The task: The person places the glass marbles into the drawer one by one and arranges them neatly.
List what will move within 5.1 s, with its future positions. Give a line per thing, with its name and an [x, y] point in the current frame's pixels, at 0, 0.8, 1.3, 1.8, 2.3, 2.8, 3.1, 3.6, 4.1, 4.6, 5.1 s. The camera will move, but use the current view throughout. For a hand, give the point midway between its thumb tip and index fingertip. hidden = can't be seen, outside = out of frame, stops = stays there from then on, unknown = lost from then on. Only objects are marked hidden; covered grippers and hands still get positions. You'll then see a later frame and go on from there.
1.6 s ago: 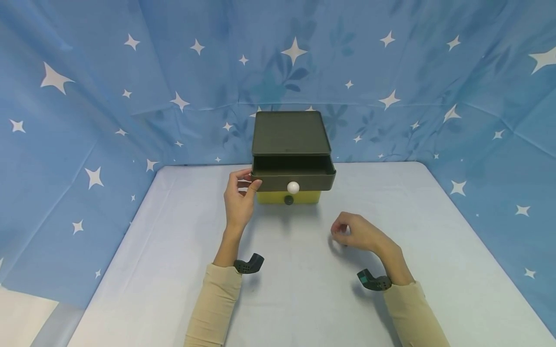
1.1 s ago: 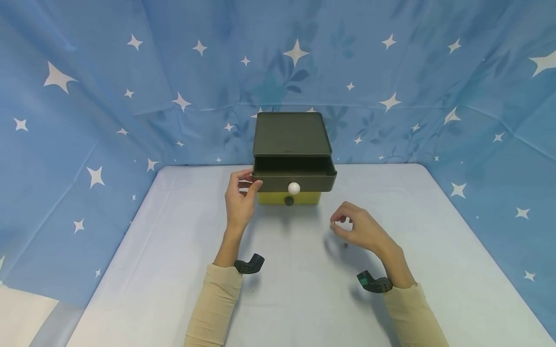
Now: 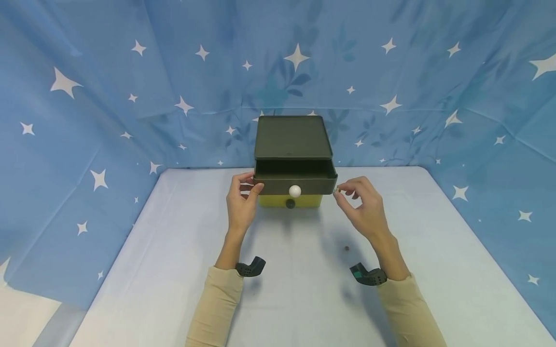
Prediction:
right hand: [343, 193] [339, 179] [340, 177] [339, 177] [341, 177] [346, 183] [349, 190] [352, 204] [353, 218] [353, 232] [352, 243]

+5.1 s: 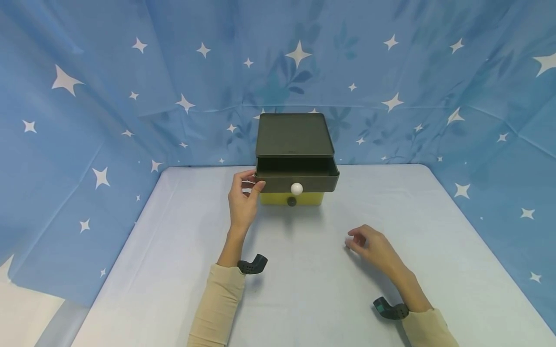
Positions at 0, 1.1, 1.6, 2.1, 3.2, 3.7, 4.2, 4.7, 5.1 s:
small glass marble: [347, 246] [346, 249] [346, 241] [344, 231] [341, 199] [339, 179] hidden hidden hidden
right hand: [353, 241] [353, 249] [352, 242] [350, 232] [348, 200] [344, 180] [339, 176] stops

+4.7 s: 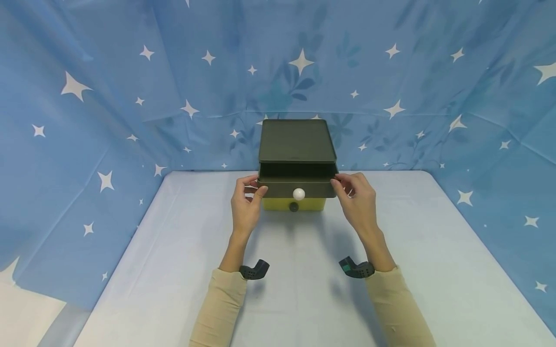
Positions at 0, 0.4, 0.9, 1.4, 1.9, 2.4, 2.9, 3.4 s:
dark green drawer with white knob: [299, 185] [299, 185] [300, 185] [299, 185] [300, 185] [300, 182] [299, 178] [298, 174]
left hand: [266, 182] [266, 182] [266, 182] [267, 182] [268, 183] [269, 182] [269, 176] [269, 171]

